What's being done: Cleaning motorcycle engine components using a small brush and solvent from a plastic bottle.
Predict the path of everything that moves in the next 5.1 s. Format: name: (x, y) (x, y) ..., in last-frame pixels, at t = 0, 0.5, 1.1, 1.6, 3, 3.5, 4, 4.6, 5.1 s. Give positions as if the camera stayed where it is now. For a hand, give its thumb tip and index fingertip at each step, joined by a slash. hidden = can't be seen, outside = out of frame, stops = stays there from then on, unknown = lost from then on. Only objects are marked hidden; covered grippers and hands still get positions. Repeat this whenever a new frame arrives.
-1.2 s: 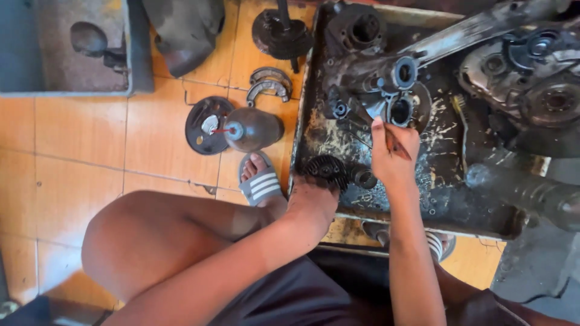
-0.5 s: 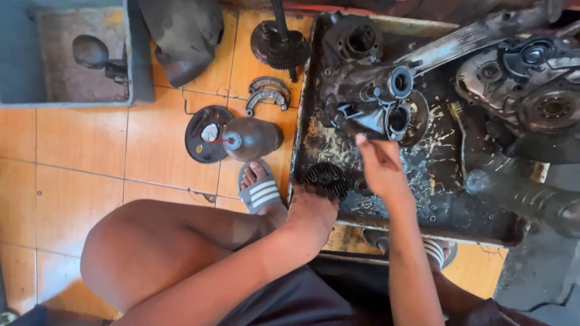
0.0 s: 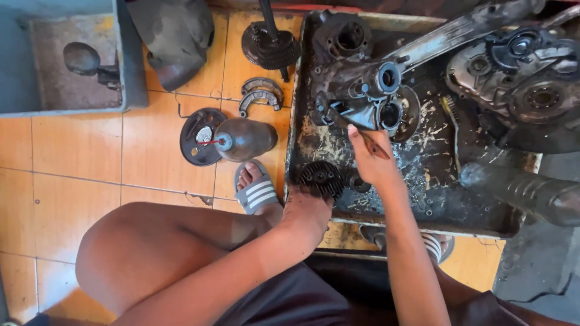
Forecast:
small brush with reddish-brown handle: (359, 134) (356, 137) (348, 130) (364, 118) (356, 136) (363, 121) (363, 127) (367, 127) (364, 132)
left hand: (331, 212)/(329, 200) (323, 208)/(321, 193) (331, 201)/(323, 193) (333, 201)/(321, 199) (345, 208)/(325, 205) (343, 207)/(322, 203) (342, 207)/(321, 201) (345, 209)/(326, 201) (339, 211)/(333, 202)
right hand: (355, 131)/(355, 155) (350, 133)/(353, 161) (341, 129)/(350, 154) (362, 112)/(357, 111) (345, 125)/(339, 128) (357, 118)/(345, 118) (351, 117)/(345, 119) (355, 115)/(345, 111) (359, 116)/(347, 116)

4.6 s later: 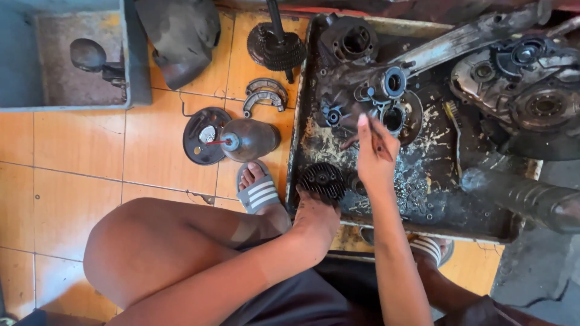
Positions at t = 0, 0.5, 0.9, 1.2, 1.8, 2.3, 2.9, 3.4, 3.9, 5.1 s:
small brush with reddish-brown handle: (371, 133) (368, 138) (374, 130) (359, 131) (364, 126) (357, 119) (360, 137) (396, 144) (415, 148) (430, 113)
left hand: (346, 213)/(328, 205) (341, 215)/(335, 206) (340, 214)/(334, 215) (337, 215)/(334, 212) (341, 219)/(337, 213) (344, 212)/(322, 200) (329, 231)/(331, 212) (329, 225)/(331, 206) (331, 225)/(331, 203) (317, 224)/(339, 203)
right hand: (360, 121)/(350, 116) (363, 122)/(352, 121) (363, 118)/(348, 118) (347, 121)/(338, 125) (363, 112)/(347, 113) (354, 121)/(350, 120) (354, 128)/(345, 129) (383, 128)/(371, 125) (402, 130)/(389, 134) (435, 101)/(418, 100)

